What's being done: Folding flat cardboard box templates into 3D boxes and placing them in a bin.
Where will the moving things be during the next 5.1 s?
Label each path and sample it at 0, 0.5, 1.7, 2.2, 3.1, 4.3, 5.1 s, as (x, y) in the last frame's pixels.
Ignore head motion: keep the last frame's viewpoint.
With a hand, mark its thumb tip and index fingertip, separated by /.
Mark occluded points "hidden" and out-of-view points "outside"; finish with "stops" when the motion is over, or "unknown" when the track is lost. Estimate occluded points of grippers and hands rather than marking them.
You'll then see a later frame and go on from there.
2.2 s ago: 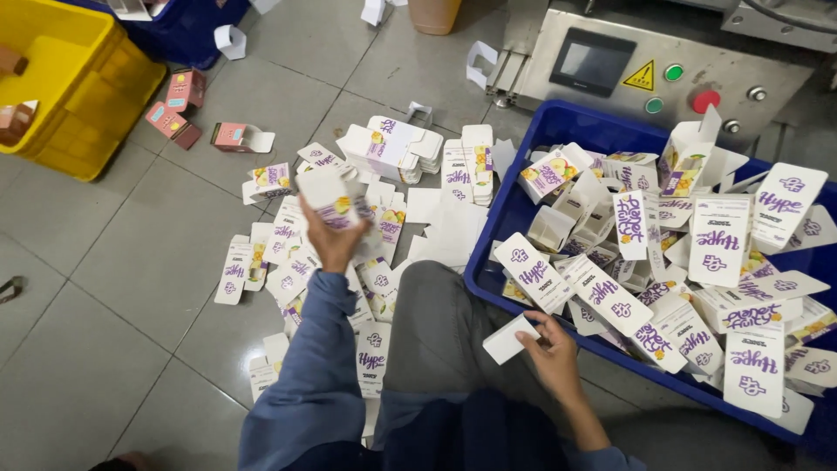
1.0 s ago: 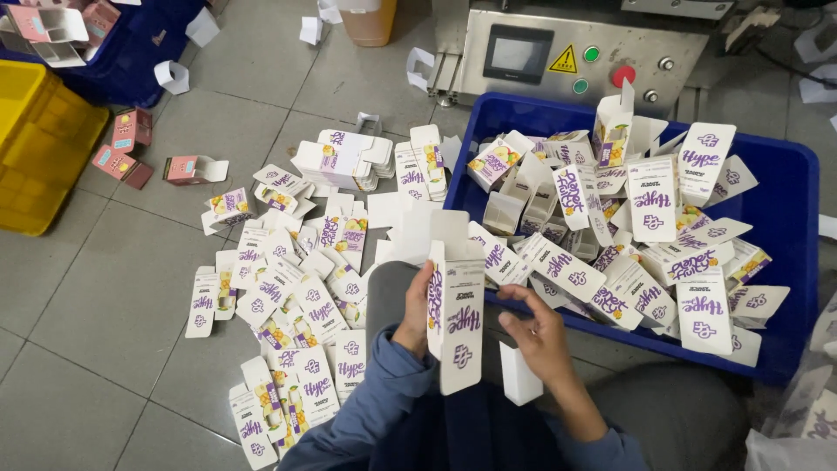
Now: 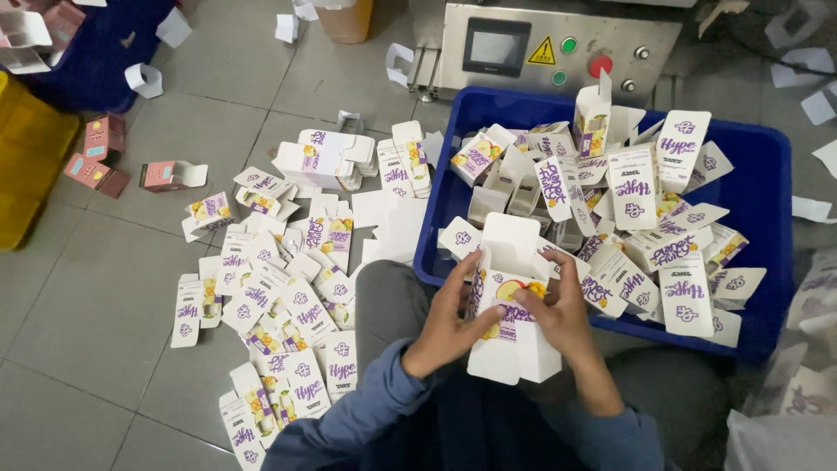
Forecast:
white and purple printed carton: (506, 298) (514, 306) (503, 321) (495, 324) (494, 327) (499, 325) (469, 269)
plain white cardboard insert: (540, 358) hidden (543, 367) (537, 355) (558, 355) (543, 356) (529, 302)
left hand: (503, 312)/(477, 247) (501, 299)/(472, 233) (512, 326)/(503, 278) (498, 320)/(472, 249) (502, 320)/(482, 255) (501, 305)/(493, 269) (465, 262)/(494, 279)
right hand: (515, 293)/(541, 253) (541, 272)/(538, 253) (527, 301)/(520, 289) (522, 296)/(519, 284) (535, 289)/(517, 278) (514, 297)/(512, 267) (571, 298)/(562, 301)

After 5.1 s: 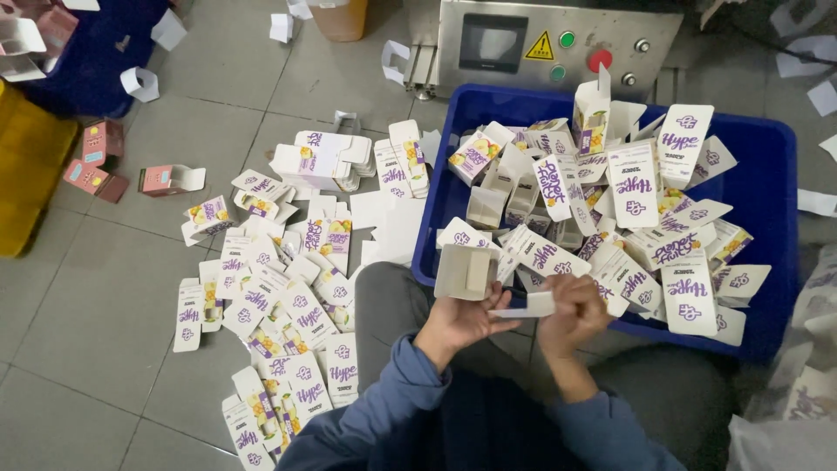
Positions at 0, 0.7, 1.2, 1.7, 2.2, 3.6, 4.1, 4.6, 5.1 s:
white and purple printed carton: (466, 272) (456, 246) (477, 261) (472, 260) (472, 257) (535, 276) (666, 243) (667, 306) (667, 306)
plain white cardboard insert: (526, 306) (521, 285) (486, 265) hidden hidden hidden hidden hidden hidden
left hand: (461, 265)/(491, 282) (430, 252)/(447, 265) (452, 258)/(466, 271) (451, 254)/(462, 269) (451, 253)/(458, 271) (456, 281)/(472, 279) (351, 268)/(343, 255) (338, 282)/(297, 257) (328, 281)/(327, 276)
right hand: (567, 302)/(559, 305) (507, 296)/(546, 259) (495, 288)/(488, 281) (483, 281)/(470, 262) (476, 272)/(471, 272) (536, 285)/(549, 276) (649, 242)/(696, 215) (552, 279)/(552, 271) (554, 280)/(555, 275)

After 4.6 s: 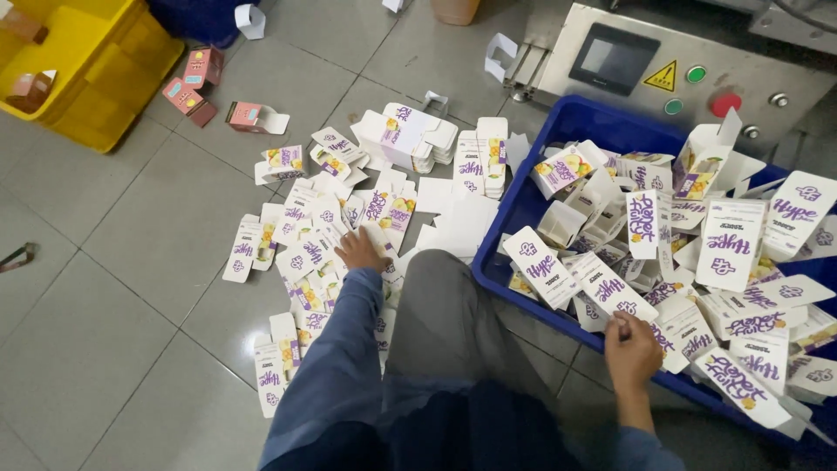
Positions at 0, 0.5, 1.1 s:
flat white and purple printed carton: (371, 242) (373, 240) (466, 224)
left hand: (390, 260)/(358, 225) (380, 257)/(380, 251) (420, 242)/(434, 223)
right hand: (617, 322)/(619, 314) (617, 323)/(619, 317) (546, 315)/(593, 268)

